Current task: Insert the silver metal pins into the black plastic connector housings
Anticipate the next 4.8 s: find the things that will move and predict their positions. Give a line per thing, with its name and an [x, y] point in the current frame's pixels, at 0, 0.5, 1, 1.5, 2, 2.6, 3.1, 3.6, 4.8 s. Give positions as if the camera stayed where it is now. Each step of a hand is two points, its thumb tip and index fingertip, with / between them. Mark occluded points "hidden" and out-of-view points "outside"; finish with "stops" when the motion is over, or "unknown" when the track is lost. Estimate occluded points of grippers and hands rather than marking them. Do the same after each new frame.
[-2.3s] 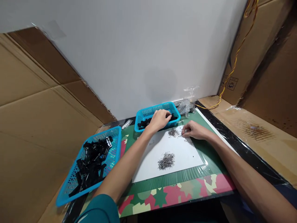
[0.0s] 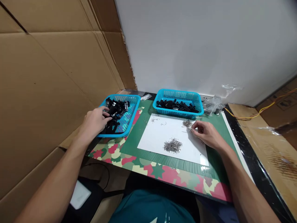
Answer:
black plastic connector housing: hidden [122, 110] [174, 126] [172, 126] [173, 127] [173, 129] [172, 130] [172, 129] [178, 134]
thin silver metal pin tool: [187, 131] [190, 128] [187, 129] [181, 134] [183, 136] [182, 130] hidden hidden [186, 131]
left hand: [111, 118]/[110, 112] [119, 107]/[126, 106] [173, 121]/[176, 120] [174, 129]/[174, 125] [175, 128]/[174, 125] [172, 120]/[171, 128] [178, 131]/[180, 131] [177, 129]/[178, 131] [180, 140]/[182, 135]
right hand: [192, 130]/[194, 132] [189, 128]/[189, 130] [186, 131]/[184, 131] [183, 132]/[184, 134] [184, 135]/[185, 137] [179, 130]/[182, 131] [178, 129]/[182, 132] [177, 128]/[180, 131] [184, 132]/[187, 135]

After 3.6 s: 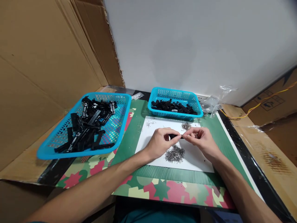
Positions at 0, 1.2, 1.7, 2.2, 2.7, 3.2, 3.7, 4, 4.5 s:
black plastic connector housing: [175, 136] [180, 140] [179, 140] [179, 140] [176, 140] [177, 140] [177, 140] [178, 139] [177, 137]
thin silver metal pin tool: hidden [188, 136] [188, 136] [188, 137] [186, 137] [193, 127] [186, 131] stops
left hand: [182, 136]/[183, 138] [183, 147]/[184, 141] [184, 148]/[184, 140] [184, 145]/[183, 141] [181, 144]/[180, 143] [181, 143]/[182, 140] [181, 144]/[182, 142] [180, 144]/[182, 141] [181, 139]/[183, 135]
right hand: [183, 135]/[183, 138] [187, 137]/[190, 140] [186, 136]/[188, 140] [186, 136]/[188, 140] [185, 135]/[184, 140] [193, 126]/[193, 128] [184, 128]/[185, 132] [184, 128]/[185, 132] [187, 126]/[187, 130]

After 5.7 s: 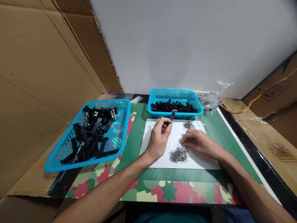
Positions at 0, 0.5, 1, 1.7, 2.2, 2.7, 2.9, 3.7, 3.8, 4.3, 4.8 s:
black plastic connector housing: [169, 120] [171, 124] [175, 127] [179, 130] [181, 126] [184, 127] [184, 128] [186, 130] [184, 132] [183, 136] [182, 139]
thin silver metal pin tool: [183, 143] [182, 143] [185, 138] [186, 136] [192, 141] [189, 142] [188, 142] hidden hidden hidden hidden
left hand: [172, 124]/[172, 125] [174, 127]/[175, 127] [179, 132]/[180, 133] [181, 136]/[182, 138] [182, 134]/[178, 130] [183, 135]/[180, 129] [183, 136]/[181, 130] [183, 133]/[177, 134] [183, 138]/[178, 133] [178, 139]/[180, 136] [179, 142]/[179, 142]
right hand: [183, 143]/[182, 146] [183, 142]/[182, 143] [185, 138]/[186, 141] [184, 134]/[184, 137] [188, 135]/[188, 139] [187, 136]/[184, 140] [185, 137]/[183, 140] [188, 133]/[183, 136] [187, 133]/[184, 136] [191, 131]/[183, 128] [187, 129]/[186, 132]

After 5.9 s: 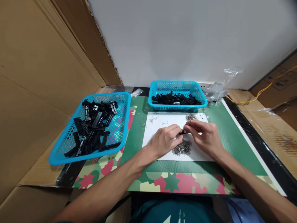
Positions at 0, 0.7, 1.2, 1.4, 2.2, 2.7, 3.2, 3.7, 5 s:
black plastic connector housing: [181, 133] [175, 101] [183, 94] [182, 95] hidden hidden hidden hidden hidden
black plastic connector housing: hidden hidden hidden hidden hidden hidden hidden [115, 107] [181, 124]
left hand: [181, 136]/[181, 136] [180, 102]/[180, 99] [186, 94]/[184, 95] [186, 95]/[184, 96] [105, 107]/[103, 112] [105, 118]/[103, 117] [104, 116]/[102, 119] [115, 106]/[112, 108] [190, 125]/[188, 131]
right hand: [187, 126]/[185, 130] [221, 103]/[213, 105] [195, 122]/[193, 124] [190, 129]/[190, 127] [191, 130]/[191, 132] [193, 121]/[194, 125] [197, 119]/[196, 124] [195, 122]/[193, 124] [188, 126]/[189, 129]

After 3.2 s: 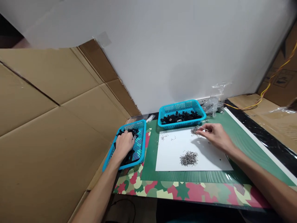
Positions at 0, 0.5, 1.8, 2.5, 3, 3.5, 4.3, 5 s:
black plastic connector housing: hidden [138, 130] [184, 136] [183, 134] [189, 137] [192, 141] stops
thin silver metal pin tool: hidden hidden [193, 134] [193, 135] [200, 128] [202, 134] [200, 136] [202, 126]
left hand: [133, 138]/[132, 140] [139, 130]/[137, 131] [190, 136]/[191, 142] [188, 135]/[190, 141] [193, 141]/[193, 134] [196, 145]/[194, 143] [196, 143]/[195, 142] [195, 145]/[194, 144]
right hand: [196, 131]/[199, 134] [194, 133]/[196, 135] [188, 137]/[192, 139] [189, 135]/[192, 139] [197, 132]/[201, 134] [198, 138]/[201, 140] [198, 138]/[202, 141] [197, 128]/[199, 131]

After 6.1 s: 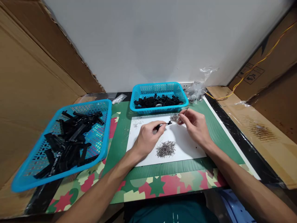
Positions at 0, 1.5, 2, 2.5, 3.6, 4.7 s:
black plastic connector housing: [162, 125] [157, 121] [158, 121] [158, 122] [164, 123] [165, 128]
thin silver metal pin tool: [183, 113] [165, 135] [168, 133] [169, 134] [170, 132] [174, 129]
left hand: [165, 125]/[167, 125] [159, 125]/[162, 125] [159, 126]/[163, 125] [160, 126]/[164, 126] [166, 127]/[167, 131] [168, 132]/[169, 134]
right hand: [180, 115]/[179, 119] [168, 135]/[168, 137] [171, 133]/[171, 134] [172, 132]/[172, 134] [168, 130]/[169, 132] [172, 130]/[171, 133]

